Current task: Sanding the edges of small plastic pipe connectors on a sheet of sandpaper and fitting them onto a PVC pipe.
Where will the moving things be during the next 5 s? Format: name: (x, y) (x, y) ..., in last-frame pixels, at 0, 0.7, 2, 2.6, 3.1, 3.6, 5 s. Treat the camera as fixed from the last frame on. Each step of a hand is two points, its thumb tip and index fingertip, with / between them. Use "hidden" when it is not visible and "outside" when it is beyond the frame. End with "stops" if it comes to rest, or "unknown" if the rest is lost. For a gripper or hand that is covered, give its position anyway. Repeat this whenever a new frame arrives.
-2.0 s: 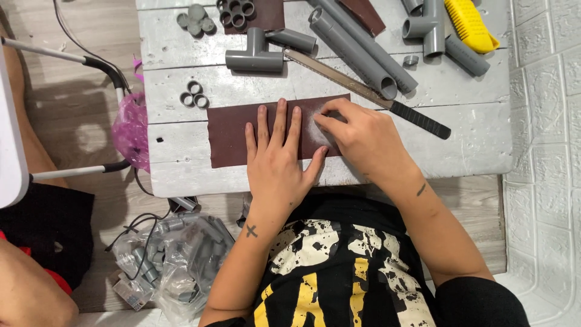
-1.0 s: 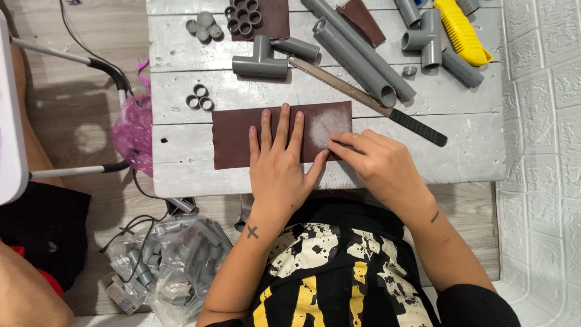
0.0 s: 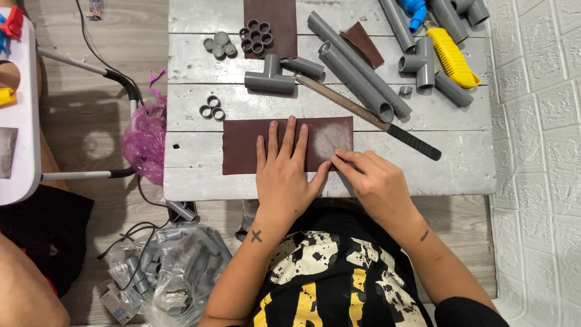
left hand: (327, 163)/(304, 127) (323, 146)/(298, 108) (310, 137)/(287, 103) (313, 138)/(290, 100) (313, 138)/(289, 101) (313, 140)/(290, 100) (314, 136)/(289, 97)
right hand: (344, 161)/(331, 157) (331, 143)/(322, 127) (322, 127)/(309, 116) (319, 128)/(310, 114) (325, 129)/(314, 109) (323, 139)/(310, 119) (323, 134)/(316, 116)

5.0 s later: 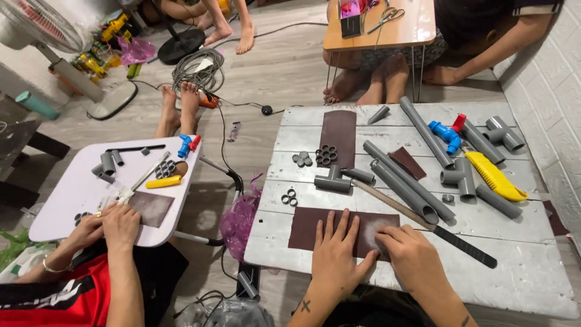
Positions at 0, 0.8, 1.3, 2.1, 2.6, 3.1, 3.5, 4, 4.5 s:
left hand: (375, 252)/(355, 218) (376, 259)/(355, 223) (378, 258)/(357, 224) (377, 259)/(358, 224) (377, 238)/(356, 199) (256, 247)/(255, 225) (251, 231)/(244, 216) (260, 239)/(253, 225) (255, 239)/(239, 227)
right hand: (385, 253)/(378, 235) (387, 243)/(378, 230) (386, 240)/(383, 239) (376, 242)/(377, 234) (523, 255)/(460, 206) outside (572, 271)/(576, 255) (575, 290)/outside (503, 258)/(511, 241)

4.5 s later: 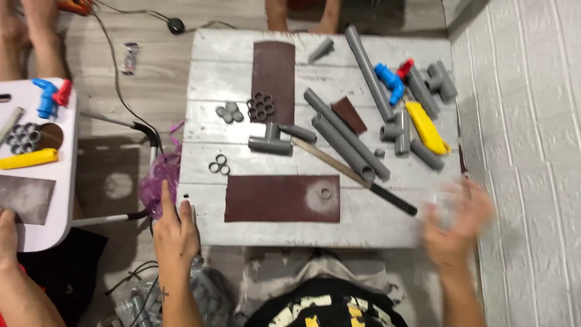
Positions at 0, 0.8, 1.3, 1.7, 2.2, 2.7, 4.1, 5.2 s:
left hand: (185, 201)/(163, 184) (313, 213)/(295, 173) (307, 216)/(293, 175) (305, 214)/(291, 174) (306, 215)/(292, 175) (306, 216)/(291, 176) (303, 215)/(289, 175) (299, 213)/(282, 176)
right hand: (431, 206)/(442, 195) (323, 194)/(317, 188) (318, 196)/(312, 194) (320, 196)/(310, 194) (318, 195)/(307, 193) (318, 193)/(311, 190) (325, 197)/(315, 194) (327, 201)/(319, 190)

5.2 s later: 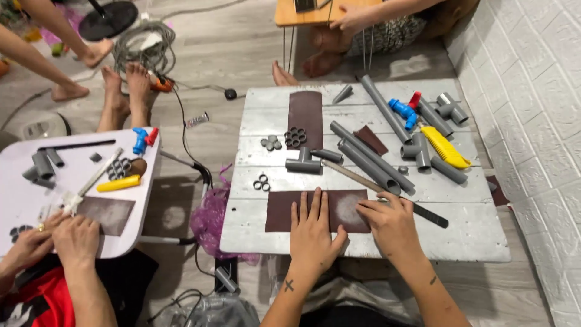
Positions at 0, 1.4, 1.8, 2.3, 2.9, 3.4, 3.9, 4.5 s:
right hand: (366, 217)/(357, 207) (351, 212)/(343, 211) (354, 217)/(347, 215) (352, 217)/(344, 214) (348, 214)/(339, 211) (350, 215)/(342, 211) (353, 216)/(345, 212) (353, 209)/(347, 204)

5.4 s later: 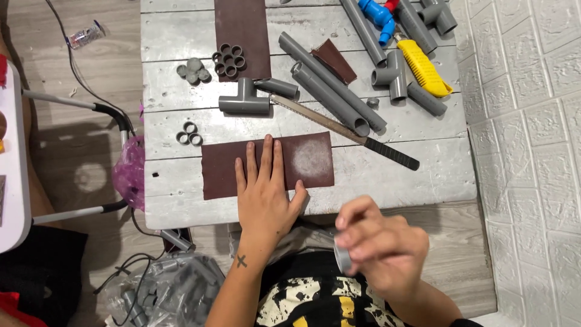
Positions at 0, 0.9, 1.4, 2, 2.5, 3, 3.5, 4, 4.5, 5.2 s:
small gray PVC ring: (343, 255) (312, 166) (297, 124) (295, 155) (255, 147) (229, 142) (232, 134) (231, 136) (231, 136) (229, 140)
small gray PVC ring: hidden (192, 117) (270, 129) (280, 155) (199, 131) (223, 134) (222, 136) stops
left hand: (300, 183)/(275, 143) (203, 124)/(190, 118) (272, 132)/(278, 122) (284, 164)/(281, 147) (209, 138)/(203, 119) (226, 145)/(216, 123) (225, 142)/(218, 133) stops
right hand: (345, 268)/(352, 262) (321, 171)/(314, 164) (295, 124)/(299, 117) (297, 149)/(300, 152) (265, 146)/(262, 146) (239, 136)/(234, 132) (238, 137)/(236, 130) (237, 136)/(233, 130) (235, 140)/(232, 131) (235, 139)/(229, 135)

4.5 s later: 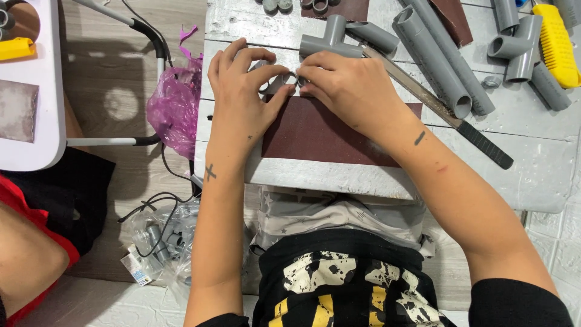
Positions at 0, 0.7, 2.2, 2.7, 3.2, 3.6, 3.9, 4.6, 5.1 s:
small gray PVC ring: (290, 79) (287, 81) (287, 82) (287, 83) (286, 83) (284, 85) (278, 77) (258, 65) (258, 65)
left hand: (290, 88)/(286, 73) (289, 90)/(286, 74) (288, 90)/(284, 84) (286, 93)/(285, 84) (291, 92)/(288, 79) (290, 93)/(287, 80) (283, 84)/(276, 73) (271, 67)/(275, 47) (348, 149)/(335, 102)
right hand: (306, 85)/(305, 73) (306, 84)/(301, 78) (307, 85)/(299, 76) (306, 88)/(302, 74) (302, 87)/(303, 76) (305, 86)/(294, 81) (300, 73)/(296, 77) (343, 103)/(332, 94) (377, 141)/(373, 135)

